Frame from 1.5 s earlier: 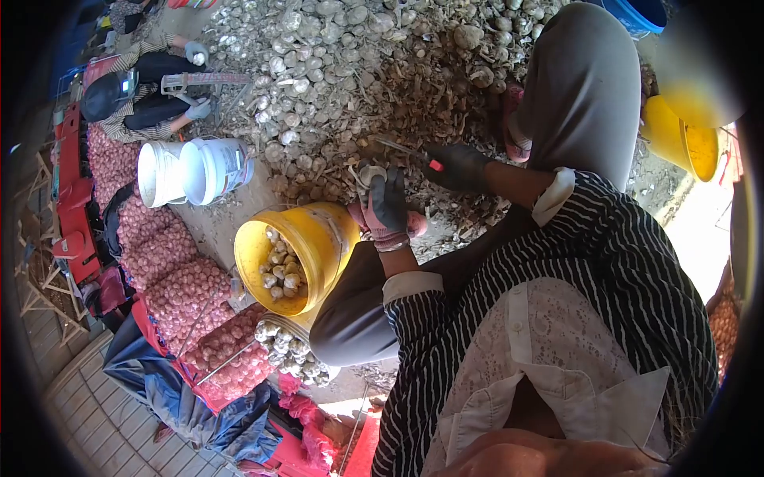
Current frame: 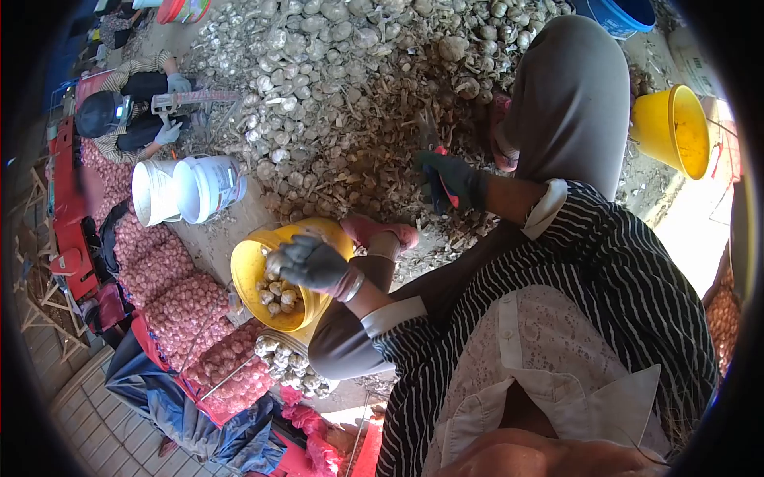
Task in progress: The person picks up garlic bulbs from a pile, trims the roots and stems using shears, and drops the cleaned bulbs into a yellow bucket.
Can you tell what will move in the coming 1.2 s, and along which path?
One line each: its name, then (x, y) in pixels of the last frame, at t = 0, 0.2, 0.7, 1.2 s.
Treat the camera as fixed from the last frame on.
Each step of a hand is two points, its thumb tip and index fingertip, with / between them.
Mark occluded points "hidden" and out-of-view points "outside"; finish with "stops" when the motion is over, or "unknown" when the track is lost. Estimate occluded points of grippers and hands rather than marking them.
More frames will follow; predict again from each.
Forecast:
red-handled shears: (438, 155) (421, 165) (424, 160) (426, 156)
large garlic bulb: (452, 49) (452, 49) (453, 45) (366, 88)
left hand: (293, 255)/(296, 249) (314, 209)/(319, 197) (466, 65)/(452, 35) (357, 79)/(367, 78)
right hand: (415, 155)/(416, 174) (414, 151)/(413, 176) (422, 159)/(410, 171) (415, 171)/(420, 170)

